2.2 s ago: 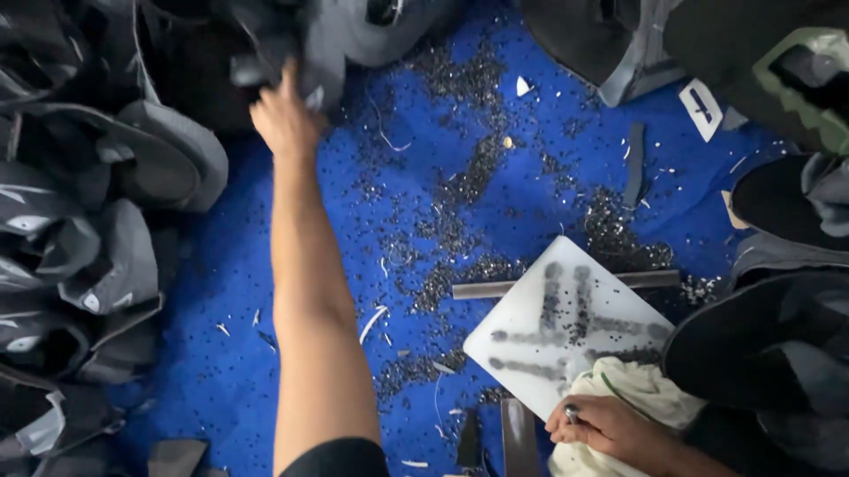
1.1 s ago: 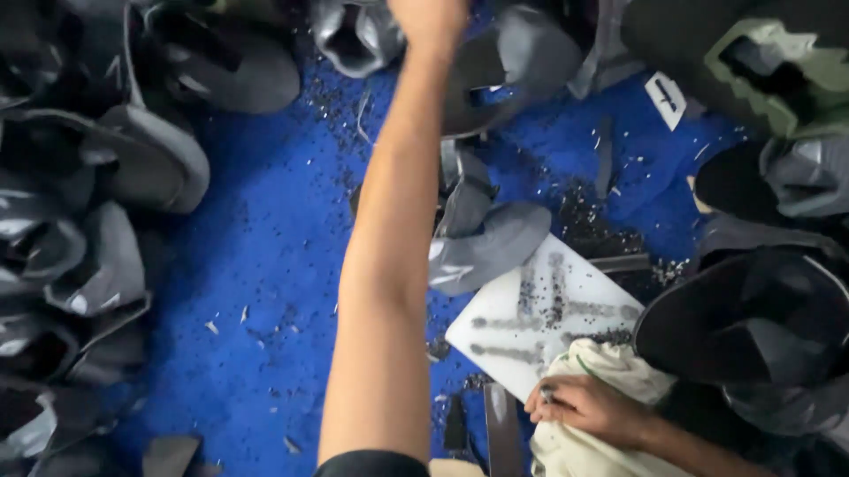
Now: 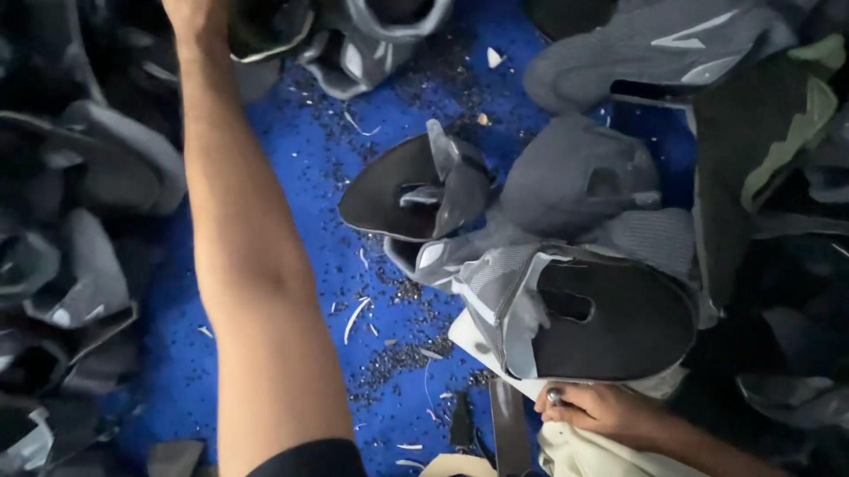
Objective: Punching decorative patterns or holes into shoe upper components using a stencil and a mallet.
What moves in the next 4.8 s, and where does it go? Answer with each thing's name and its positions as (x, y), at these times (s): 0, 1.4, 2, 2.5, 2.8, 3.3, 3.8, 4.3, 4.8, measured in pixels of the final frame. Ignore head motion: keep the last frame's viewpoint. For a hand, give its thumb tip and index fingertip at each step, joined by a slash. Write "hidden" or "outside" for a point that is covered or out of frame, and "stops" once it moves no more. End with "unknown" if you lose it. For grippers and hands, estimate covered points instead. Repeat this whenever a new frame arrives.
metal hole punch: (553, 396) (564, 399) (564, 396) (556, 384) (556, 372) (549, 374) (576, 362) (653, 408) (615, 380)
gray shoe upper with white markings: hidden (214, 62) (272, 80) (384, 148) (745, 134) (661, 227) stops
left hand: outside (209, 60)/(153, 61) (274, 100)/(260, 93) (364, 169)/(338, 157) (666, 203)/(657, 120) (514, 324)/(459, 298) outside outside outside/(519, 447)
right hand: (550, 412)/(542, 408) (562, 415)/(555, 408) (559, 413)/(553, 403) (553, 402)/(550, 398) (556, 389)/(553, 388) (547, 394)/(544, 394) (570, 375)/(554, 375) (609, 369)/(597, 369) (590, 354)/(588, 360)

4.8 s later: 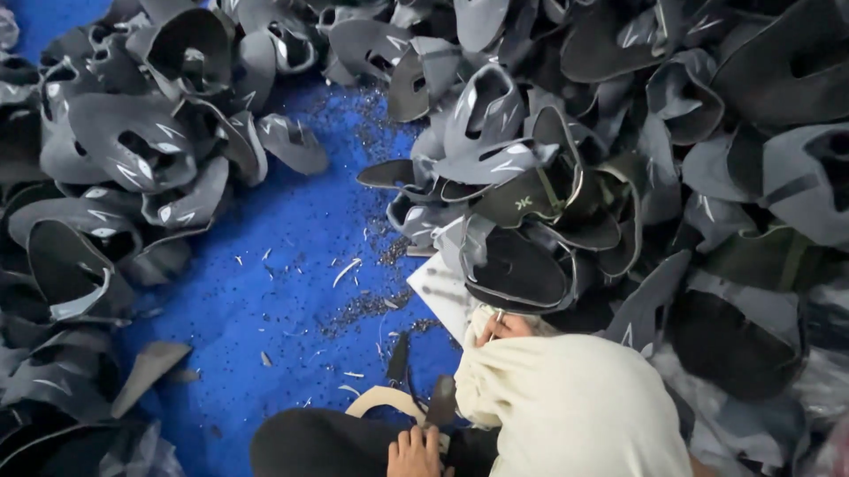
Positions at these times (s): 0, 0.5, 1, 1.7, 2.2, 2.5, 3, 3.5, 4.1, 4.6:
metal hole punch: (497, 318) (491, 312) (507, 284) (506, 206) (482, 268) (424, 273) (544, 277) (675, 282) hidden hidden
gray shoe upper with pale heel strip: (507, 265) (507, 265) (507, 265) (456, 267) (387, 290) (418, 238) stops
olive green shoe upper: (524, 196) (524, 196) (524, 196) (487, 234) (437, 234) (362, 264) (382, 247) stops
gray shoe upper with white markings: (494, 163) (494, 163) (494, 163) (494, 163) (494, 163) (494, 163) (471, 179) (653, 217) (664, 225) (664, 225)
gray shoe upper with black lining: hidden hidden (439, 181) (439, 181) (439, 181) (439, 181) (439, 181) (439, 181) (394, 210) (400, 211)
olive green shoe upper: (597, 199) (597, 199) (597, 199) (597, 199) (597, 199) (597, 199) (597, 199) (597, 199) (597, 199) (554, 202)
left hand: (447, 472)/(433, 423) (460, 438)/(453, 400) (462, 374)/(452, 327) (407, 286)/(414, 274) (333, 339)/(313, 327) (357, 328)/(353, 318) (469, 331)/(473, 319) (451, 308)/(440, 268) (397, 260)/(394, 238) (509, 272)/(480, 260)
right hand: (483, 293)/(483, 304) (482, 316)/(486, 330) (499, 293)/(492, 301) (494, 228)/(503, 205) (467, 277)/(472, 260) (417, 289)/(414, 283) (482, 211)/(497, 181) (698, 260)/(680, 274) unknown

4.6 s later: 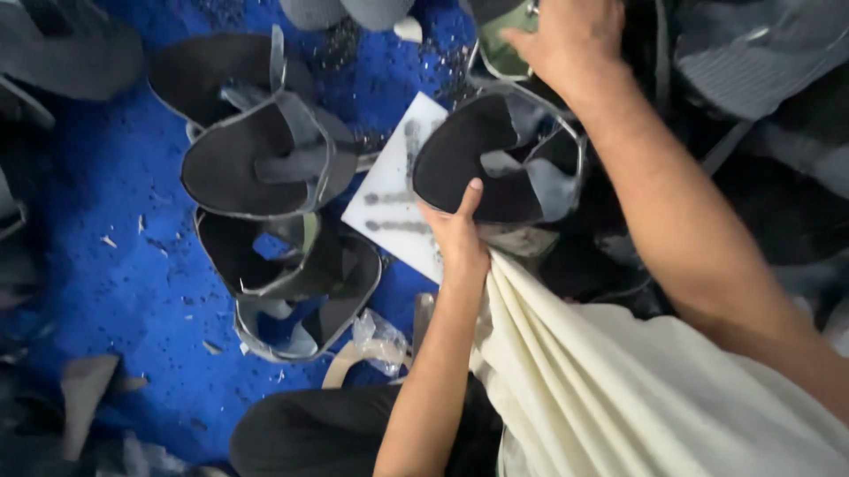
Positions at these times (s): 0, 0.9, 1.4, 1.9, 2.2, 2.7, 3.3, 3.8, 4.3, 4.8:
metal hole punch: hidden (560, 71) (589, 62) (528, 95) (501, 110) (466, 129) (437, 162) (463, 128) (436, 149) (442, 129)
flat metal bar mallet with cloth-wrapped handle: (423, 325) (423, 325) (423, 325) (423, 325) (423, 325) (423, 325) (380, 331) (403, 266) (311, 430) (255, 421)
gray shoe upper with black lining: (499, 156) (383, 277) (407, 227) (410, 54) (423, 163) stops
olive green shoe upper: (531, 40) (624, 52) (566, 130) stops
gray shoe upper with black lining: hidden (517, 102) (485, 11) hidden hidden hidden hidden hidden hidden hidden
left hand: (478, 186)/(433, 170) (386, 312)/(372, 287) (370, 264)/(368, 225) (367, 114)/(382, 65) (408, 240)/(424, 203) (437, 345)/(416, 308) (424, 396)/(361, 342) (437, 308)/(408, 300) (409, 347)/(373, 333) (407, 311)/(366, 308)
right hand: (509, 32)/(548, 1) (554, 81)/(576, 62) (545, 84)/(520, 67) (473, 70)/(447, 45) (496, 209)/(460, 179) (458, 153)/(457, 143) (438, 173)/(438, 174) (448, 143)/(441, 146) (437, 155)/(430, 161) (435, 128)/(430, 134)

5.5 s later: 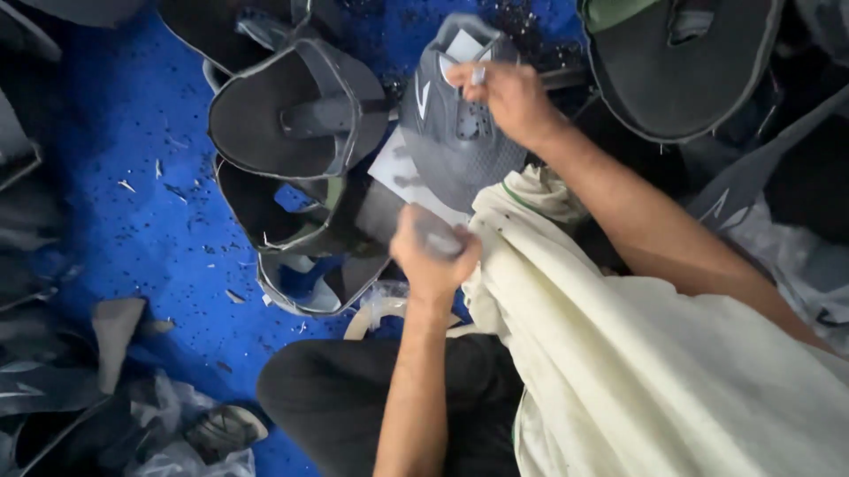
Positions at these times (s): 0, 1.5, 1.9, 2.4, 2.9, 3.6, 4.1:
metal hole punch: (478, 80) (441, 131) (449, 76) (453, 49) (458, 38) (457, 22) (548, 31)
flat metal bar mallet with cloth-wrapped handle: (411, 228) (422, 210) (335, 416) (252, 349) (338, 190) (280, 410) (424, 334)
left hand: (465, 231)/(432, 233) (447, 254)/(417, 247) (419, 325)/(370, 322) (432, 281)/(385, 284) (440, 265)/(400, 261) (417, 302)/(346, 287) (446, 354)/(408, 350)
right hand: (473, 71)/(461, 68) (441, 119)/(430, 115) (440, 75)/(434, 82) (444, 45)/(440, 53) (448, 29)/(442, 42) (448, 19)/(444, 25) (516, 31)/(523, 15)

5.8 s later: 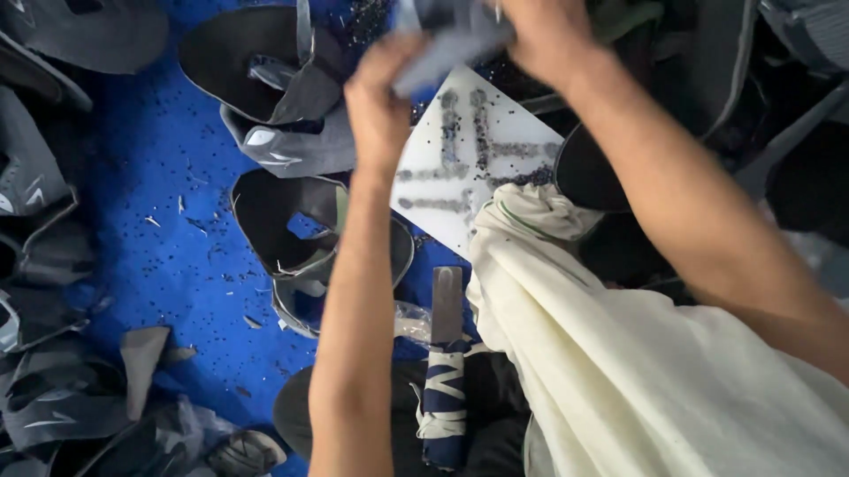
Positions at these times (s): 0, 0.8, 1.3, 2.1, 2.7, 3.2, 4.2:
metal hole punch: (497, 11) (485, 90) (471, 118) (474, 104) (469, 106) (467, 79) (454, 84)
flat metal bar mallet with cloth-wrapped handle: (446, 364) (446, 364) (372, 274) (371, 410) (400, 291) (381, 371) (393, 245)
gray shoe upper with black lining: (448, 37) (462, 136) (460, 128) stops
left hand: (401, 96)/(420, 51) (477, 363)/(434, 312) (451, 380)/(359, 322) (455, 301)/(404, 291) (464, 254)/(431, 242) (457, 250)/(425, 238) (446, 291)/(415, 284)
right hand: (499, 50)/(471, 26) (477, 105)/(473, 106) (468, 129)/(468, 131) (467, 109)/(467, 118) (472, 103)/(462, 103) (465, 88)/(455, 88) (449, 81)/(445, 84)

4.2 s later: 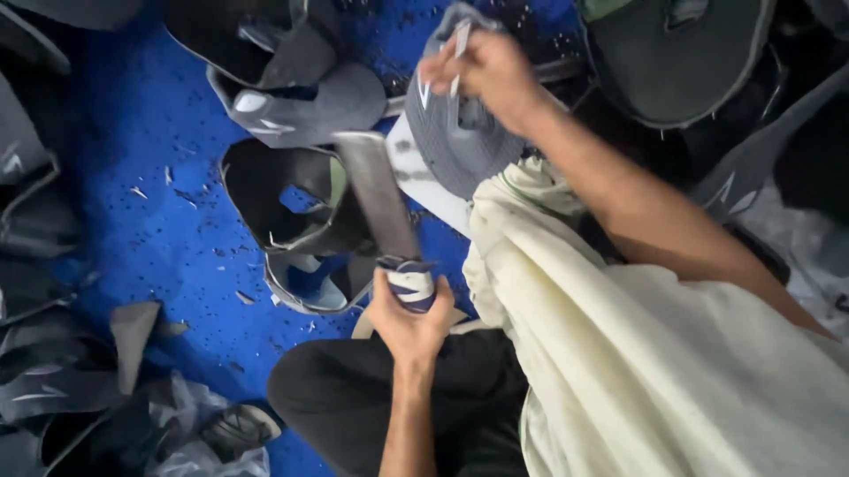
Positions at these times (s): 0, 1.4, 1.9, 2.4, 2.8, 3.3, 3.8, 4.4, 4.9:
metal hole punch: (459, 57) (457, 51) (454, 36) (453, 30) (443, 50) (514, 19) (561, 13) (554, 93) (551, 126)
flat metal bar mallet with cloth-wrapped handle: (390, 225) (331, 183) (382, 167) (404, 174) (368, 239) (443, 342) stops
gray shoe upper with black lining: (252, 37) (252, 37) (252, 37) (252, 37) (252, 37) (252, 37) (252, 37) (253, 4) (450, 135)
gray shoe upper with black lining: (464, 103) (464, 103) (464, 103) (464, 103) (464, 103) (466, 67) (444, 50) hidden hidden
left hand: (443, 275)/(411, 266) (439, 257)/(393, 249) (445, 241)/(405, 240) (444, 234)/(416, 227) (438, 203)/(404, 196) (446, 313)/(416, 287) (415, 69)/(377, 42) (290, 61)/(266, 37) (443, 189)/(417, 158)
right hand: (454, 53)/(449, 57) (447, 52)/(441, 55) (443, 31)/(438, 39) (449, 18)/(445, 24) (444, 49)/(430, 35) (496, 32)/(515, 18) (517, 32)/(536, 41) (541, 84)/(517, 94) (519, 134)/(512, 113)

